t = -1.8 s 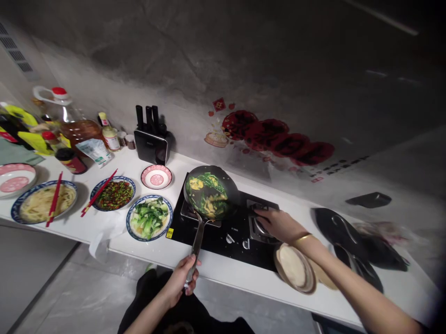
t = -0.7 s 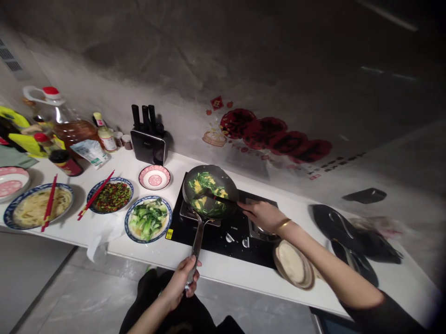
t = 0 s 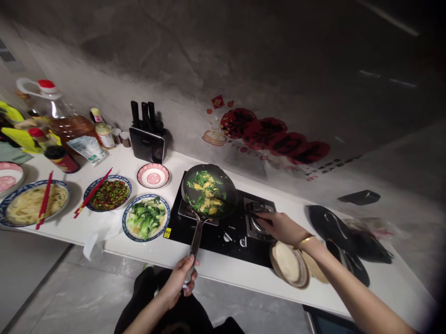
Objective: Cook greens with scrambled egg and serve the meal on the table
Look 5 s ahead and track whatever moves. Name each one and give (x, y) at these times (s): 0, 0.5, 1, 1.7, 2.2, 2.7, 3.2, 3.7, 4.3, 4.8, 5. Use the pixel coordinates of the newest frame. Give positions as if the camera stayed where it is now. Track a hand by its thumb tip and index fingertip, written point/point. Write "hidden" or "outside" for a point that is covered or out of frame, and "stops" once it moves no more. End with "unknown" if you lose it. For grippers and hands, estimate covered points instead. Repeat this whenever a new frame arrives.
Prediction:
black spatula: (240, 212) (239, 210) (236, 196) (230, 202) (227, 203) (247, 208) (224, 197) (228, 190) (222, 187) (236, 205) (232, 189)
right hand: (256, 217)/(249, 215) (257, 216)/(249, 213) (257, 203)/(251, 202) (245, 214)/(238, 207) (244, 209)/(238, 205) (265, 212)/(256, 211) (241, 209)/(235, 203) (237, 200)/(235, 197) (232, 200)/(229, 194) (252, 214)/(245, 209) (241, 200)/(239, 195)

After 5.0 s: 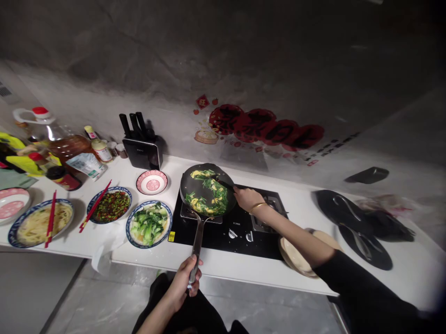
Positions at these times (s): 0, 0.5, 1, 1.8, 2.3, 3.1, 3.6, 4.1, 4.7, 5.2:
black spatula: (227, 186) (229, 192) (237, 202) (232, 207) (222, 187) (225, 183) (218, 196) (248, 202) (239, 202) (225, 191)
right hand: (237, 195)/(235, 190) (246, 200)/(242, 195) (262, 210)/(252, 205) (250, 210)/(242, 205) (235, 191)/(231, 189) (235, 194)/(231, 188) (240, 206)/(232, 199) (267, 201)/(260, 200) (261, 212)/(251, 208) (238, 199)/(234, 196)

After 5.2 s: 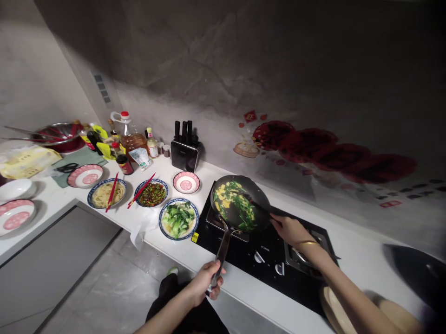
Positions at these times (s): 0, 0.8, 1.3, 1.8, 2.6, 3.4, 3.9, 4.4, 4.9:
black spatula: (261, 208) (251, 213) (253, 208) (289, 228) (276, 219) (277, 228) (270, 215) (272, 224) (274, 220)
right hand: (276, 220)/(271, 216) (276, 224)/(266, 217) (276, 224)/(269, 215) (317, 234)/(306, 231) (307, 240)/(294, 232) (308, 240)/(297, 234) (294, 234)/(283, 225) (302, 243)/(293, 236) (306, 236)/(296, 229)

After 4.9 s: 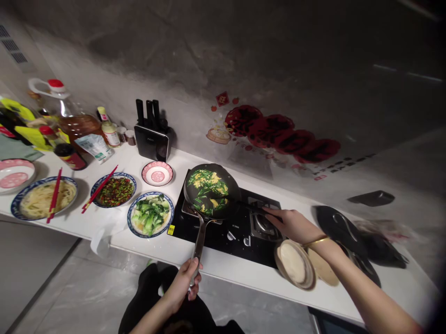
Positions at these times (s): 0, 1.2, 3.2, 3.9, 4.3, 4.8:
black spatula: (244, 203) (238, 191) (221, 213) (231, 199) (234, 204) (234, 195)
right hand: (269, 214)/(261, 209) (256, 199)/(251, 197) (242, 229)/(238, 237) (246, 211)/(242, 206) (253, 212)/(248, 207) (247, 208)/(245, 203)

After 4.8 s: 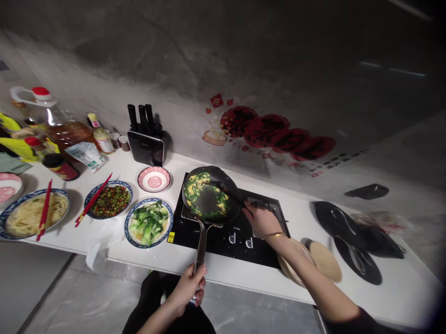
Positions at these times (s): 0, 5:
left hand: (207, 261)/(203, 272) (7, 155)/(14, 159)

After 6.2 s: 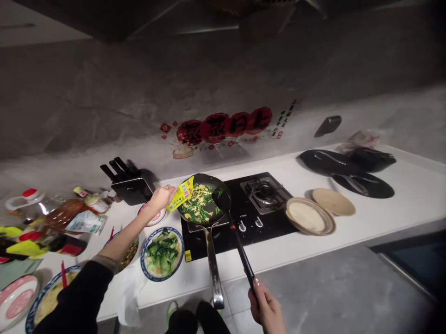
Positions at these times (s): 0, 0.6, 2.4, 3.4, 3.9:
black spatula: (235, 237) (230, 233) (207, 201) hidden hidden
yellow seasoning packet: (181, 194) (177, 190) (113, 211) stops
right hand: (251, 280)/(249, 291) (250, 273)/(248, 288) (218, 208)/(221, 205) unknown

